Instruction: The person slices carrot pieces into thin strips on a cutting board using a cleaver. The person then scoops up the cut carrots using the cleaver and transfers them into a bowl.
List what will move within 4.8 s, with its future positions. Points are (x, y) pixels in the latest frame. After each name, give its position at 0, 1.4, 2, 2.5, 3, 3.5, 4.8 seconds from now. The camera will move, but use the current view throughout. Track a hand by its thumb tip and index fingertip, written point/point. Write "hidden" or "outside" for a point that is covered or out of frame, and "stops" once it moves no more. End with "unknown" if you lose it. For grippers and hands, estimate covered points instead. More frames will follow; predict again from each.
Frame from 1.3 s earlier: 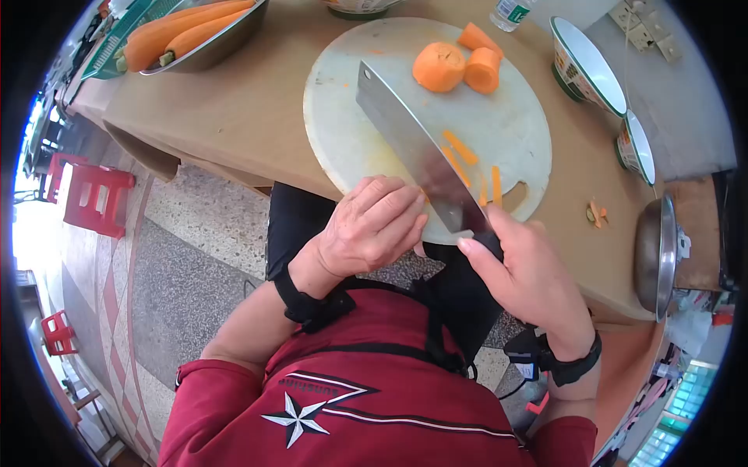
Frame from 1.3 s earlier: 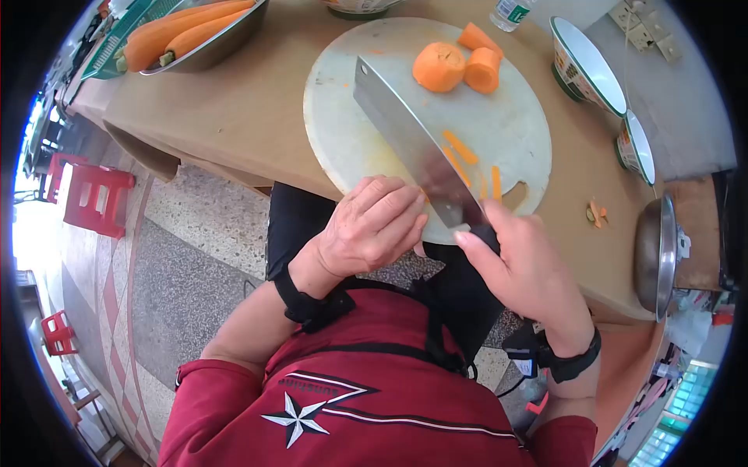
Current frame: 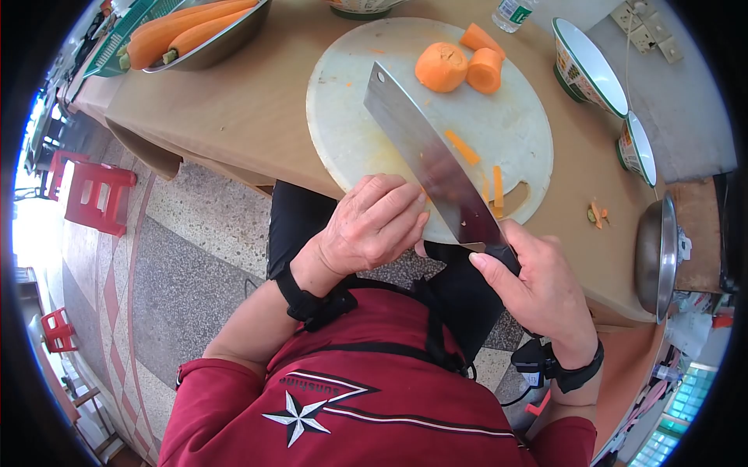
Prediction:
steel cleaver with black handle: (437, 170) (478, 152) (490, 155) (491, 154) (488, 152) (488, 153) (498, 152)
small carrot strip: (425, 198) (432, 183) (431, 173) hidden hidden hidden hidden
left hand: (413, 213)/(421, 198) (416, 209)/(429, 195) (423, 198)/(436, 188) (444, 194)/(455, 177) (456, 192)/(470, 198) (453, 188)/(468, 188) (417, 174)/(428, 166)
right hand: (477, 258)/(497, 247) (508, 215)/(496, 213) (526, 209)/(508, 207) (534, 211)/(513, 209) (530, 216)/(510, 209) (532, 216)/(511, 208) (537, 212)/(511, 206)

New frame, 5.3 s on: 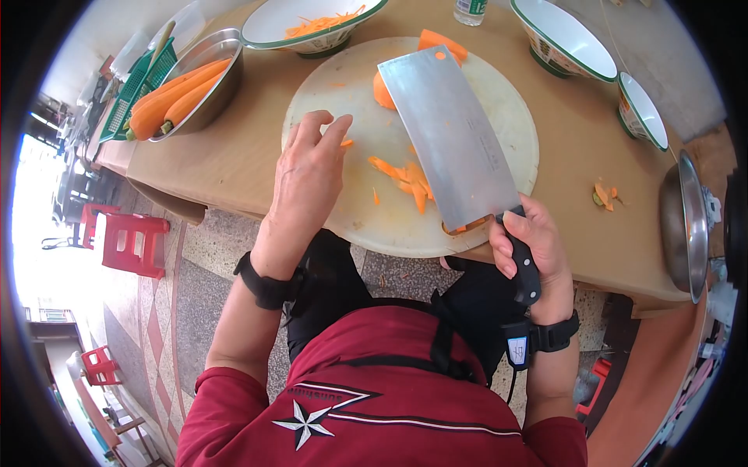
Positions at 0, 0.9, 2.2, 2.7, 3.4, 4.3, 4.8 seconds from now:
steel cleaver with black handle: (456, 155) hidden (452, 156) (446, 157) (419, 188) (416, 196) (371, 172)
thin carrot slice: (383, 166) (379, 177) (398, 214) (398, 209) stops
left hand: (340, 148)/(350, 125) (363, 179)/(369, 170) (386, 217)/(391, 207) (389, 236)/(396, 213) stops

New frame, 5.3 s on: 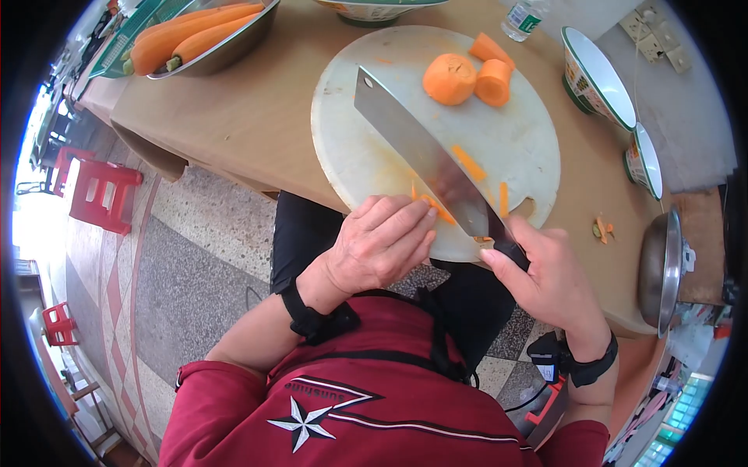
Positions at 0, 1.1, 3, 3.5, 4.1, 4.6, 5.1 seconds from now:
steel cleaver with black handle: (435, 166) (435, 180) (440, 184) (441, 186) (437, 186) (428, 180) (421, 175)
thin carrot slice: (439, 210) hidden (435, 209) (434, 208) (431, 207) (428, 205) (425, 203)
right hand: (487, 254)/(511, 251) (486, 263)/(510, 258) (488, 270)/(513, 266) (489, 271)/(512, 265) (488, 271)/(512, 262) (482, 260)/(503, 253) (476, 257)/(491, 243)

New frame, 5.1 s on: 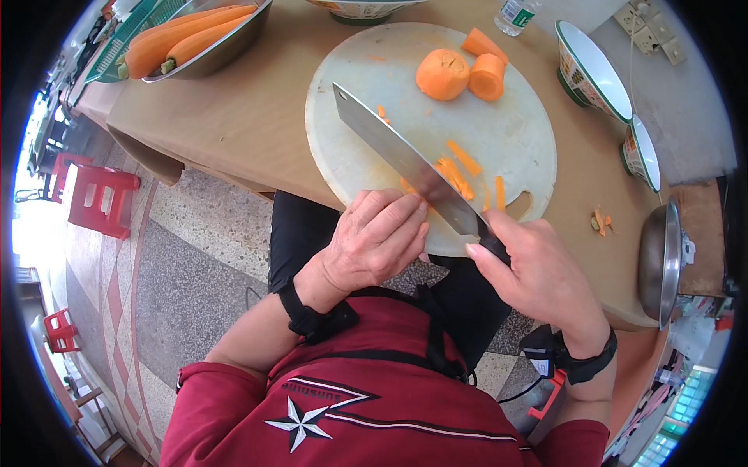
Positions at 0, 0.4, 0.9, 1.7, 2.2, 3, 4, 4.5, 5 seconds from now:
steel cleaver with black handle: (416, 170) (385, 131) (466, 123) (480, 135) (472, 139) (466, 140) (471, 138) (472, 138) (497, 132)
thin carrot slice: (421, 198) (412, 192) (427, 189) (384, 144) (363, 136) (363, 136) hidden hidden hidden
left hand: (415, 226)/(421, 206) (414, 226)/(422, 209) (423, 230)/(443, 208) (396, 151)/(406, 114) (394, 96)/(464, 124) (418, 132)/(428, 138) (411, 129)/(420, 140) (421, 139)/(422, 146) (385, 136)/(388, 121)
right hand: (474, 251)/(488, 237) (435, 198)/(455, 196) (492, 201)/(483, 200) (513, 209)/(497, 210) (513, 221)/(495, 211) (506, 220)/(488, 210) (508, 217)/(491, 211) (508, 218)/(491, 212) (521, 207)/(505, 199)

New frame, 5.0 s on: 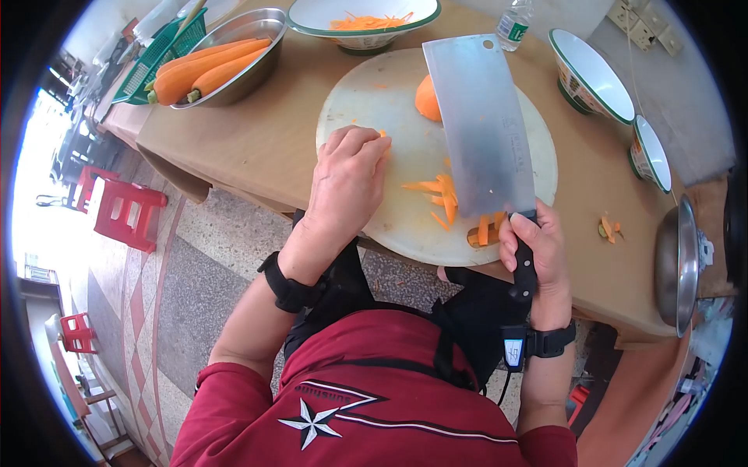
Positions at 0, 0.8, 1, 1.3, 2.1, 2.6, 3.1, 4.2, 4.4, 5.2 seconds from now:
stack of carrot slices: (425, 187) (425, 187) (425, 187) (425, 187) (425, 187) (425, 187) (425, 187) (435, 210) (426, 211) (415, 202)
left hand: (384, 157)/(387, 143) (404, 200)/(408, 193) (384, 182)/(389, 174) (432, 226)/(442, 214) (367, 153)/(368, 145) (382, 159)/(388, 149) (367, 178)/(370, 167) (409, 214)/(420, 202) (405, 211)/(413, 194) (417, 215)/(422, 195)

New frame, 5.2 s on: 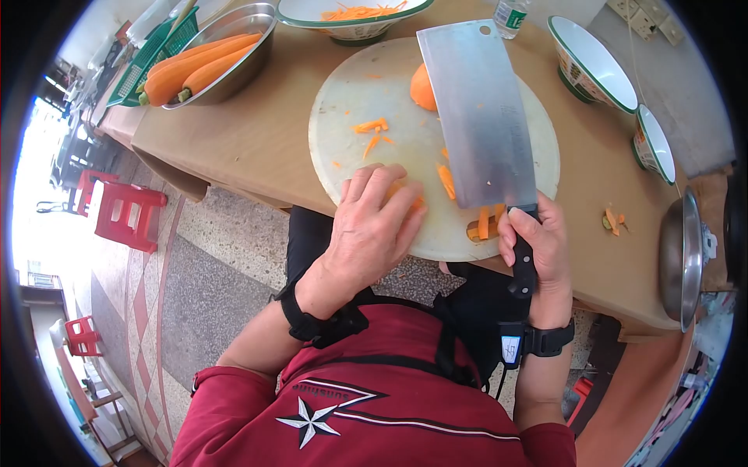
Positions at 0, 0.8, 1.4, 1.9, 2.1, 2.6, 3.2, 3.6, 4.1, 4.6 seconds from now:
steel cleaver with black handle: (483, 137) (480, 137) (456, 149) (453, 196) (450, 204) (459, 208) (459, 210) (459, 208) (458, 209) (458, 218)
stack of carrot slices: (409, 196) (398, 193) (396, 193) (389, 192) (390, 191) (393, 193) (397, 196) (397, 196) (404, 197) (397, 198)
left hand: (414, 209)/(419, 188) (409, 211)/(426, 189) (397, 233)/(399, 201) (402, 248)/(397, 209) (402, 243)/(398, 205) (395, 236)/(388, 197) (376, 221)/(395, 200) (375, 222)/(394, 198) (387, 219)/(404, 194) (403, 234)/(399, 200)
right hand: (512, 208)/(500, 201) (506, 209)/(493, 197) (490, 234)/(486, 223) (505, 285)/(535, 282) (505, 293)/(531, 283) (510, 297)/(533, 286) (507, 298)/(533, 288) (510, 295)/(538, 291) (508, 298)/(539, 291) (511, 312)/(526, 291)

